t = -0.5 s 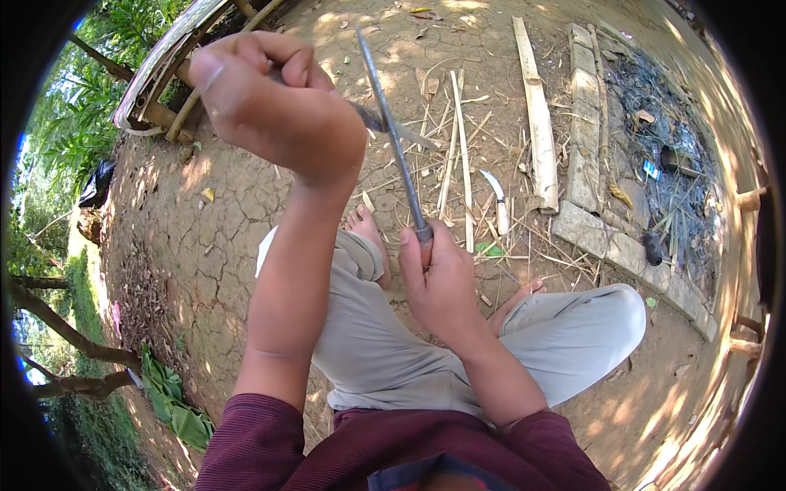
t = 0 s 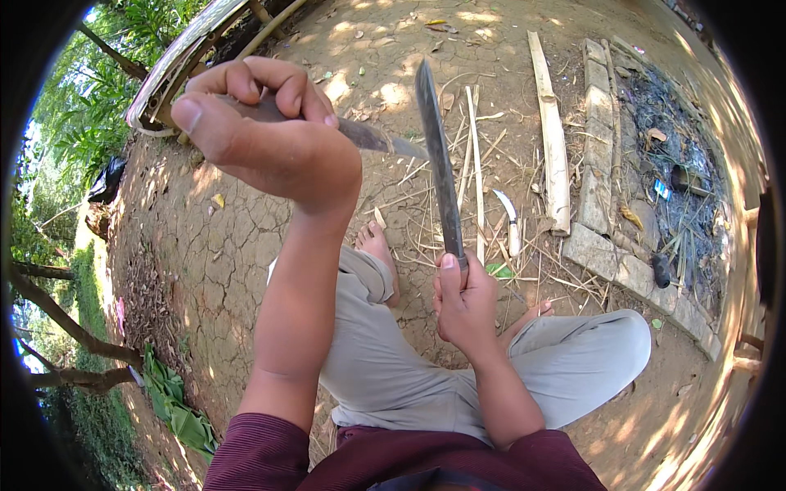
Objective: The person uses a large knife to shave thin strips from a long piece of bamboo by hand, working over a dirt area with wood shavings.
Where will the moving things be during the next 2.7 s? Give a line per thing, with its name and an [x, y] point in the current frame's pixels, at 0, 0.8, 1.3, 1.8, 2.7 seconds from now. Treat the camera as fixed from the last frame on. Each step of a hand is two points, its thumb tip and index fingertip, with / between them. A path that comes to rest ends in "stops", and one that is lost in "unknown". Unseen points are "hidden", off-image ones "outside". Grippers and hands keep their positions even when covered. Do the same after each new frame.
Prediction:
long dark-bladed knife: [440, 172] [428, 152] [472, 149] [460, 158] [474, 147]
knife with brown wooden handle: [360, 135] [384, 146] [404, 150] [415, 147] [423, 151]
left hand: [161, 114]/[252, 87] [209, 122]/[287, 107] [251, 117]/[322, 106] [267, 127]/[344, 68] [246, 141]/[341, 75]
right hand: [439, 262]/[438, 270] [441, 255]/[448, 259] [451, 258]/[462, 252] [461, 254]/[469, 258] [472, 261]/[478, 255]

